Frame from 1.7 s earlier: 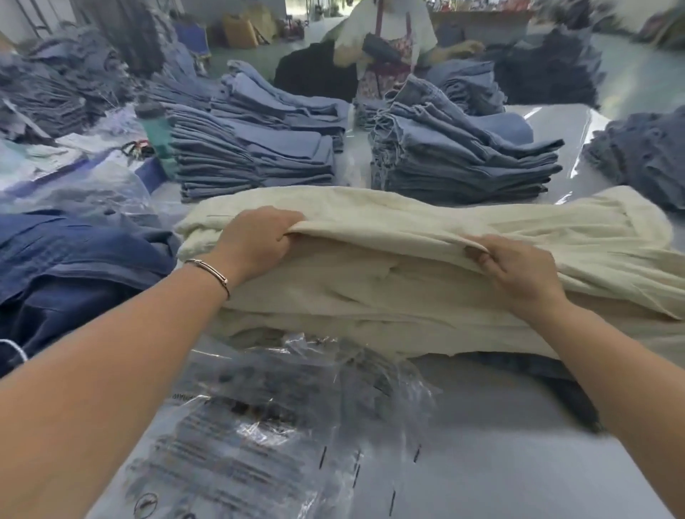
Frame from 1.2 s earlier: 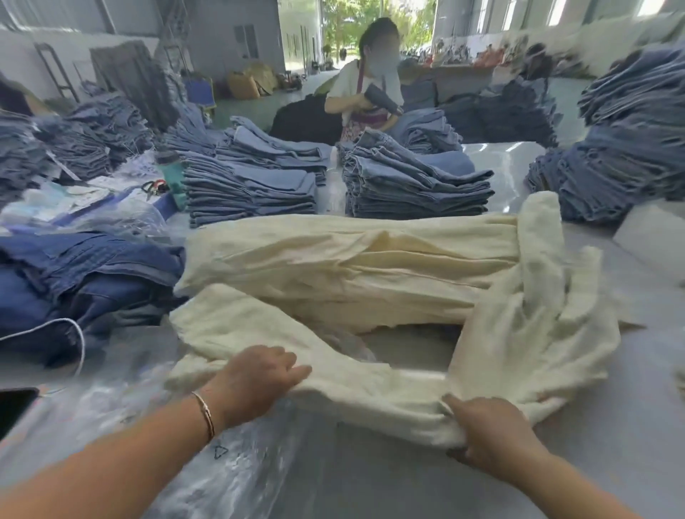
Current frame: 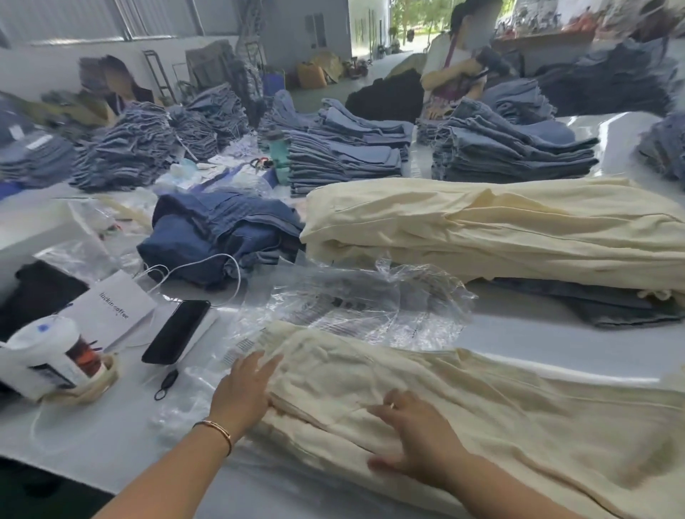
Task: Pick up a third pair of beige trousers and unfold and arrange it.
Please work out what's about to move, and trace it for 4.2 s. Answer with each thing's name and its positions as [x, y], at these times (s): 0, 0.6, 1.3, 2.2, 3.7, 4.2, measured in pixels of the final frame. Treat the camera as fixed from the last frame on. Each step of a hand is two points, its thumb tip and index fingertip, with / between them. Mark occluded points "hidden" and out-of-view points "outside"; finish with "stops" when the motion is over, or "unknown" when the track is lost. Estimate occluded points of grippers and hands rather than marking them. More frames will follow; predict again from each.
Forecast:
beige trousers: [492, 428] [437, 390] [443, 391] [465, 366] [465, 364] [468, 374]
left hand: [256, 389]/[280, 348] [327, 308]/[322, 289] [270, 279]/[259, 282] [530, 436]/[505, 405] [676, 437]/[620, 394] [653, 434]/[631, 433]
right hand: [368, 458]/[365, 414] [445, 289]/[461, 293] [602, 424]/[594, 423] [614, 375]/[581, 348] outside outside

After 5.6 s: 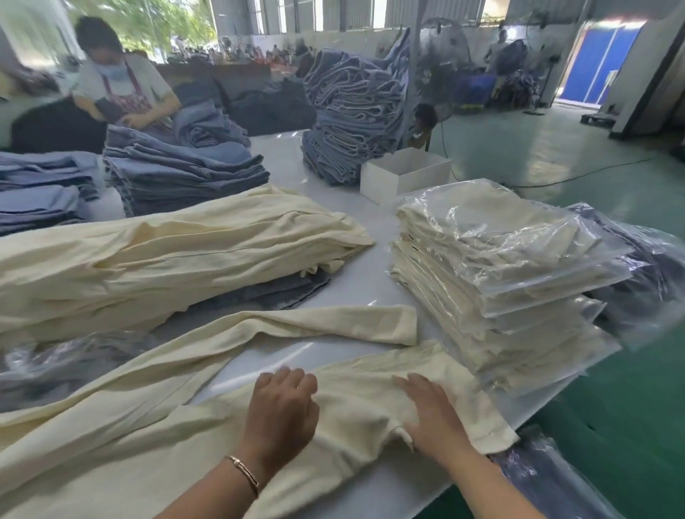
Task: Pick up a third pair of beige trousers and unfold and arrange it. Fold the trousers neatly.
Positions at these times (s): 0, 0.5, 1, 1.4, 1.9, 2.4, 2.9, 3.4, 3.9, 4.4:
beige trousers: [187, 433] [219, 437] [264, 408] [211, 422] [185, 404] [153, 412] [144, 416] [216, 459] [185, 481] [145, 495]
left hand: [305, 402]/[308, 398] [267, 442]/[245, 437] [240, 483]/[205, 455] outside outside outside outside outside outside outside
right hand: [401, 419]/[399, 374] [405, 352]/[380, 320] [340, 359]/[320, 327] [245, 373]/[235, 351] [241, 341]/[235, 315] [256, 318]/[245, 307] [272, 264]/[273, 272] [290, 390]/[294, 368] [327, 398]/[325, 387] outside

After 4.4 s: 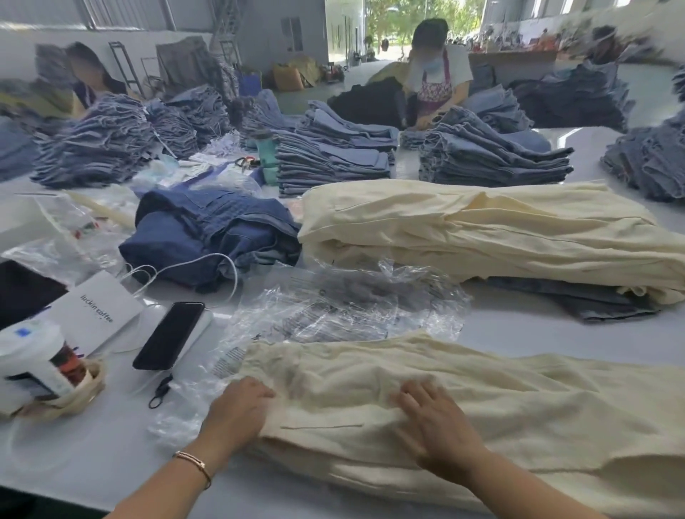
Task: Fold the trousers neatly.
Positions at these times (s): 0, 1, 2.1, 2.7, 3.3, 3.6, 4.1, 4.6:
beige trousers: [503, 417] [472, 416] [547, 418] [603, 419] [626, 426] [602, 418] [584, 413] [580, 391]
left hand: [262, 395]/[274, 389] [242, 400]/[235, 405] [582, 371]/[572, 374] [556, 371]/[552, 377] [641, 416]/[631, 411] [581, 337]/[569, 332] [645, 373]/[625, 348] [585, 325]/[582, 332]
right hand: [392, 439]/[392, 407] [428, 492]/[410, 459] outside outside outside outside outside outside

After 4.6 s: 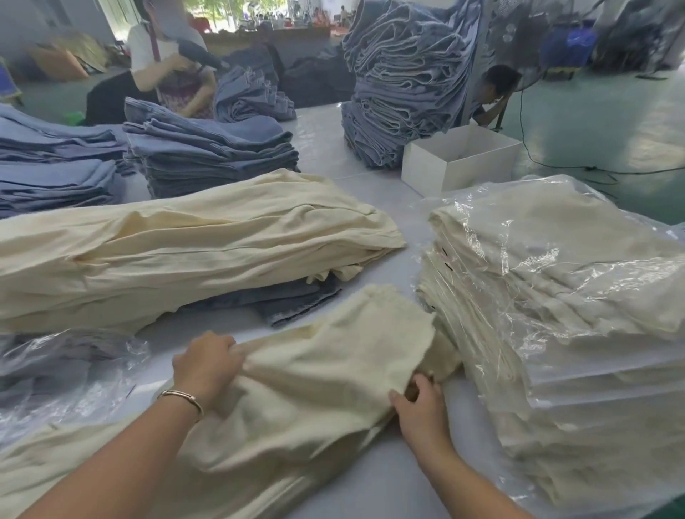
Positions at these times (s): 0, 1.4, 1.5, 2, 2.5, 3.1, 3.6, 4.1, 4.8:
beige trousers: [198, 449] [252, 383] [244, 387] [190, 458] [156, 504] [144, 517] outside outside outside
left hand: [235, 349]/[231, 359] [418, 272]/[423, 272] [448, 274]/[449, 289] [260, 390]/[260, 379] outside outside outside outside [23, 459]/[42, 442]
right hand: [389, 397]/[397, 391] [445, 320]/[458, 286] [451, 312]/[453, 286] [458, 324]/[462, 300] [418, 371]/[423, 323] [344, 475]/[295, 441] [358, 515]/[314, 477] outside [291, 366]/[286, 336]

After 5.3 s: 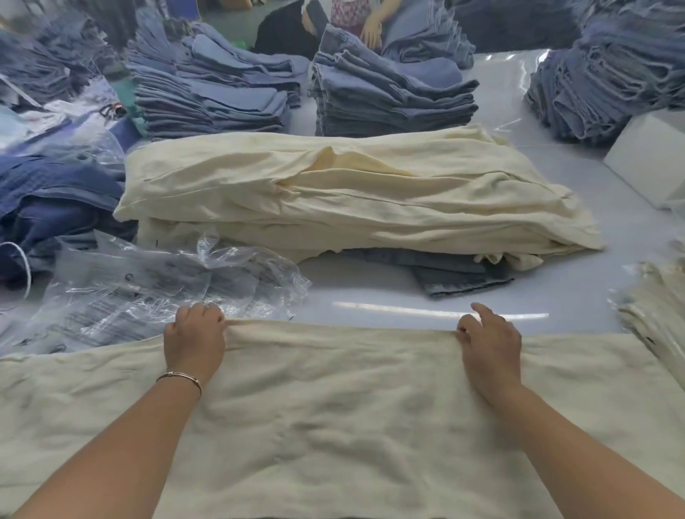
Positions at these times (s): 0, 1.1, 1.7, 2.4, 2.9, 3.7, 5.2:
beige trousers: [337, 417] [258, 446] [258, 446] [258, 446] [342, 437] [248, 459] [258, 404]
left hand: [216, 325]/[215, 323] [153, 408]/[147, 373] [102, 423]/[97, 388] [237, 414]/[229, 381] [435, 493]/[409, 444] [384, 472]/[377, 427] [13, 448]/[6, 460]
right hand: [467, 332]/[463, 334] [296, 428]/[312, 378] [321, 447]/[337, 399] outside outside [652, 402]/[621, 386] [197, 434]/[213, 387]

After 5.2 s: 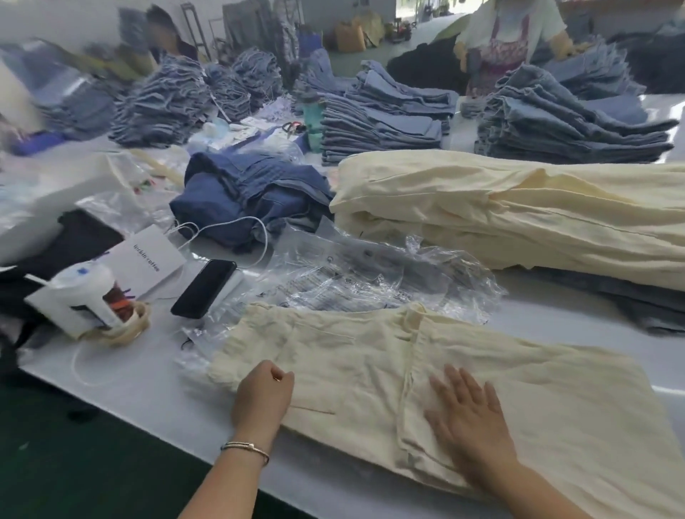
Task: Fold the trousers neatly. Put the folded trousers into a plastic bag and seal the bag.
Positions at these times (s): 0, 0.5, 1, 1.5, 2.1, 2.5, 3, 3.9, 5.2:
beige trousers: [439, 396] [431, 400] [446, 400] [531, 407] [539, 430] [539, 431] [572, 438] [588, 438] [620, 414]
clear printed plastic bag: [353, 289] [353, 289] [353, 289] [353, 289] [353, 289] [353, 289] [353, 289] [353, 289] [353, 335]
left hand: [287, 371]/[285, 379] [244, 361]/[219, 378] [262, 337]/[252, 341] outside/[670, 401] [493, 398]/[480, 361] [488, 418]/[452, 352] [548, 472]/[515, 421] [418, 395]/[428, 390] [480, 370]/[455, 339]
right hand: [426, 402]/[432, 365] [417, 394]/[422, 359] [416, 395]/[423, 360] [617, 363]/[603, 353] [582, 415]/[591, 364] [577, 368]/[557, 323] [549, 382]/[566, 366] [586, 481]/[545, 422] [586, 418]/[554, 384]

